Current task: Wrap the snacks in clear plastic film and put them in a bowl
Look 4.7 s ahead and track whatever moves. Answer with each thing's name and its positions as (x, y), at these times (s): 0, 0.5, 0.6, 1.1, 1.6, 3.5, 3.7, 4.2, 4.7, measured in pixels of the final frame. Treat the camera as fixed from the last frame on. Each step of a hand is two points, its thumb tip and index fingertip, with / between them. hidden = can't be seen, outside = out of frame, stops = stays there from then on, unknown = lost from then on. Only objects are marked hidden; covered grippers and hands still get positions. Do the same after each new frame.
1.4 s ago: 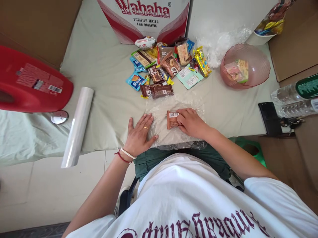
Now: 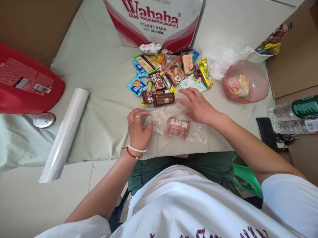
reddish-brown snack packet: (177, 128) (177, 128) (177, 128) (177, 124) (175, 123) (248, 86) (254, 86) stops
clear plastic film sheet: (176, 124) (180, 125) (180, 126) (175, 131) (186, 129) (248, 86) (254, 86) stops
clear plastic film sheet: hidden hidden hidden hidden hidden hidden (250, 54) (226, 57) (247, 75)
left hand: (149, 124)/(148, 114) (163, 117)/(151, 104) (163, 117)/(154, 108) (158, 116)/(154, 119) (183, 137)/(187, 127) (146, 139)/(149, 134) (146, 138)/(149, 134) (146, 138)/(148, 135) (158, 135)/(155, 129)
right hand: (185, 113)/(176, 103) (174, 108)/(175, 102) (178, 111)/(177, 106) (174, 136)/(164, 132) (198, 134)/(198, 127) (251, 71)/(251, 78) (257, 61)/(251, 63) (234, 57)/(240, 51) (277, 71)/(270, 78)

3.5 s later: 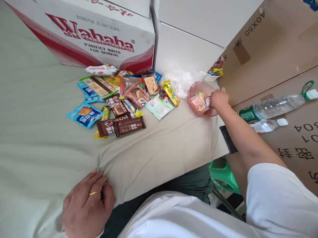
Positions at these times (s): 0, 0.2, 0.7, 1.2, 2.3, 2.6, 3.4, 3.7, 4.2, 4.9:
clear plastic film sheet: hidden (204, 77) (187, 78) (204, 100) (176, 152) (179, 152) (157, 157) (166, 146) (163, 147) (153, 154)
left hand: (106, 184)/(109, 177) (106, 183)/(109, 178) (105, 183)/(108, 179) (120, 179)/(116, 170) (158, 152)/(151, 161) (168, 155)/(163, 161) (126, 185)/(115, 176) (159, 160)/(157, 159) (151, 153)/(148, 155) (125, 146)/(122, 156)
right hand: (208, 90)/(209, 96) (210, 82)/(207, 84) (193, 79)/(197, 74) (224, 98)/(221, 101) (196, 145)/(196, 143) (193, 150)/(192, 147) (185, 144)/(188, 143) (191, 142)/(193, 138) (171, 150)/(173, 152) (174, 148)/(176, 144)

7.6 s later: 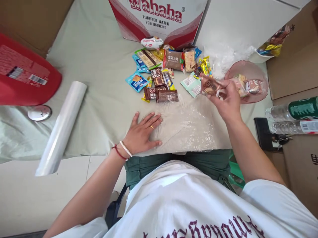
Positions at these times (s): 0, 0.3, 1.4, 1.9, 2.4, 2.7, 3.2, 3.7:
reddish-brown snack packet: hidden (184, 124) (180, 122) (180, 122) (180, 122) (180, 122) (180, 122) (175, 120)
clear plastic film sheet: (185, 127) (182, 127) (179, 125) (182, 120) (181, 119) (180, 120) (180, 118) (169, 122)
left hand: (162, 140)/(164, 118) (160, 133)/(163, 120) (149, 141)/(160, 132) (163, 132)/(162, 132) (156, 120)/(153, 114) (164, 123)/(157, 104) (163, 115)/(161, 114) (160, 111)/(159, 111)

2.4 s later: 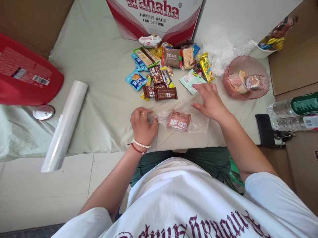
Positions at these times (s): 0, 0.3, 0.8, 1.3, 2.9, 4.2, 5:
reddish-brown snack packet: (179, 120) (179, 120) (179, 120) (175, 119) (169, 115) hidden (238, 70)
clear plastic film sheet: (180, 118) (179, 118) (180, 116) (168, 121) (169, 115) hidden (238, 70)
left hand: (154, 118)/(152, 113) (163, 121)/(155, 102) (162, 113)/(161, 113) (159, 109)/(157, 109) (154, 141)/(164, 134) (145, 130)/(147, 127) (144, 131)/(147, 129)
right hand: (192, 105)/(191, 89) (176, 103)/(175, 103) (181, 104)/(183, 102) (180, 128)/(170, 124) (162, 124)/(164, 116) unknown

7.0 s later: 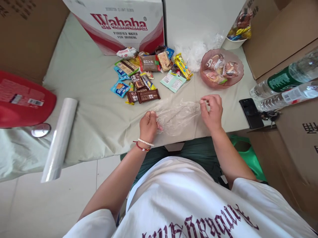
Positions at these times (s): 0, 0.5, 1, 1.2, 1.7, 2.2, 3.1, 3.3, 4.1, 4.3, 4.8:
clear plastic film sheet: (179, 116) (170, 118) (172, 117) (177, 120) (178, 119) (171, 121) (178, 124) (181, 124) (180, 126) (180, 126) (178, 122)
pair of dark brown wafer bars: (144, 96) (144, 96) (144, 96) (144, 96) (144, 96) (143, 96) (162, 83) (176, 115) (176, 119) (174, 122) (177, 119)
left hand: (156, 110)/(157, 119) (142, 105)/(146, 112) (149, 111)/(140, 105) (152, 115)/(154, 114) (160, 129)/(154, 113) (161, 133)/(153, 115) (161, 134)/(156, 116) (161, 133)/(156, 116) unknown
right hand: (198, 104)/(196, 103) (188, 123)/(182, 123) (197, 131)/(193, 130) (199, 119)/(195, 118) (198, 121)/(196, 116) (148, 101)/(143, 92) (157, 95)/(158, 80) (178, 121)/(174, 111) (182, 122)/(176, 114) (181, 124)/(174, 116) (188, 125)/(183, 119)

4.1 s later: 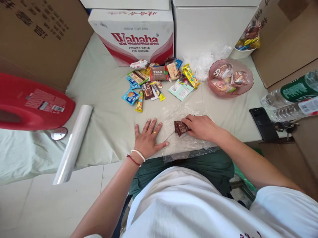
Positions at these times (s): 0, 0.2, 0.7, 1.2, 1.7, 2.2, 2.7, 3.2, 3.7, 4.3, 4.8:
clear plastic film sheet: (186, 134) (186, 134) (185, 130) (182, 129) (180, 128) (182, 127) (183, 125) (182, 124) (179, 124) (184, 129) (188, 129)
right hand: (189, 130)/(183, 122) (188, 132)/(181, 124) (195, 134)/(190, 127) (185, 133)/(181, 124) (197, 140)/(194, 130) (202, 133)/(196, 133) (193, 109)/(190, 109) (175, 108)/(176, 111) (174, 121)/(172, 122) (186, 137)/(178, 135) (201, 131)/(201, 127)

